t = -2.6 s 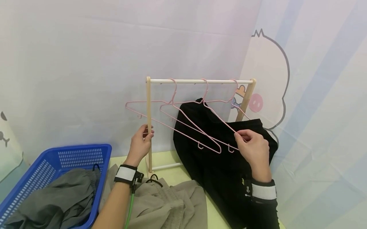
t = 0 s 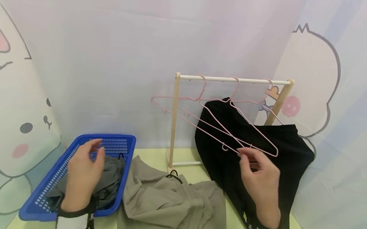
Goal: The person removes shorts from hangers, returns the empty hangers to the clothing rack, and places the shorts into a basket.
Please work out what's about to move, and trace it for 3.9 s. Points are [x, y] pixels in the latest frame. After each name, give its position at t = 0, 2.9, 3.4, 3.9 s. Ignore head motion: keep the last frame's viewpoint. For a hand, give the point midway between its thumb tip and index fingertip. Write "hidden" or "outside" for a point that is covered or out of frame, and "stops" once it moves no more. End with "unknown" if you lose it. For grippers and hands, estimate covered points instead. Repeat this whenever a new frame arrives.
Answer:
right hand: [244, 152] [169, 206] [174, 201] [185, 176]

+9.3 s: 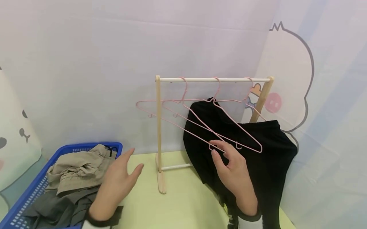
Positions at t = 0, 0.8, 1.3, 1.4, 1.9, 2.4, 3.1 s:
black shorts: [244, 156] [244, 156] [244, 156] [244, 156] [244, 156] [233, 163] [236, 162]
left hand: [141, 155] [162, 133] [164, 137] stops
right hand: [214, 147] [233, 146] [241, 146] [245, 145] [280, 121] [272, 131] [280, 128]

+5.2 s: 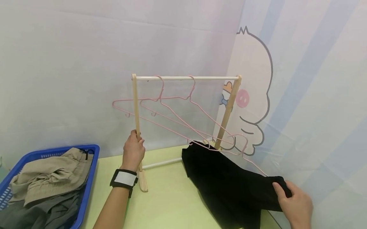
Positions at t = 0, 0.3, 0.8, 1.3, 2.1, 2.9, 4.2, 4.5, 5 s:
black shorts: [231, 188] [229, 192] [212, 189] [186, 189] [150, 189] [145, 187] [141, 194] stops
pink wire hanger: [240, 163] [232, 170] [210, 171] [184, 169] [149, 159] [143, 158] [130, 166] stops
left hand: [144, 135] [144, 136] [142, 136] [127, 141] [106, 168] [101, 169] [126, 158] stops
right hand: [279, 187] [274, 185] [251, 177] [226, 167] [190, 154] [184, 153] [174, 158] stops

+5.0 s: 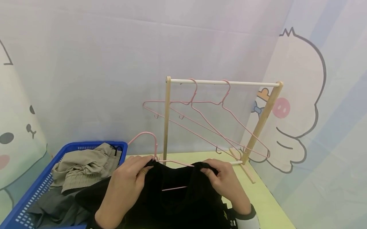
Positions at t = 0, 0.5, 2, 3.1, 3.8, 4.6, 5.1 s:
black shorts: [167, 200] [167, 201] [165, 198] [158, 198] [158, 200] [163, 201] [164, 200]
pink wire hanger: [158, 170] [159, 170] [155, 166] [151, 165] [151, 166] [158, 167] [162, 167]
left hand: [155, 161] [153, 161] [149, 158] [147, 159] [147, 159] [154, 162] [156, 162]
right hand: [201, 169] [205, 168] [231, 181] [216, 186] [242, 160] [201, 164] [205, 165]

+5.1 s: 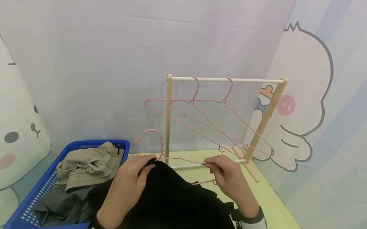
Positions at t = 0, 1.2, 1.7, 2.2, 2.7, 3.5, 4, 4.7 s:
black shorts: [166, 199] [165, 202] [166, 201] [170, 206] [180, 209] stops
pink wire hanger: [164, 166] [216, 159] [242, 159] [246, 158] [247, 158] [248, 159] [253, 160] [254, 160]
left hand: [158, 161] [151, 160] [148, 160] [159, 168] [159, 168] [164, 142] [170, 127] [173, 127]
right hand: [208, 164] [257, 161] [287, 166] [293, 167] [294, 167] [297, 171] [305, 173] [306, 173]

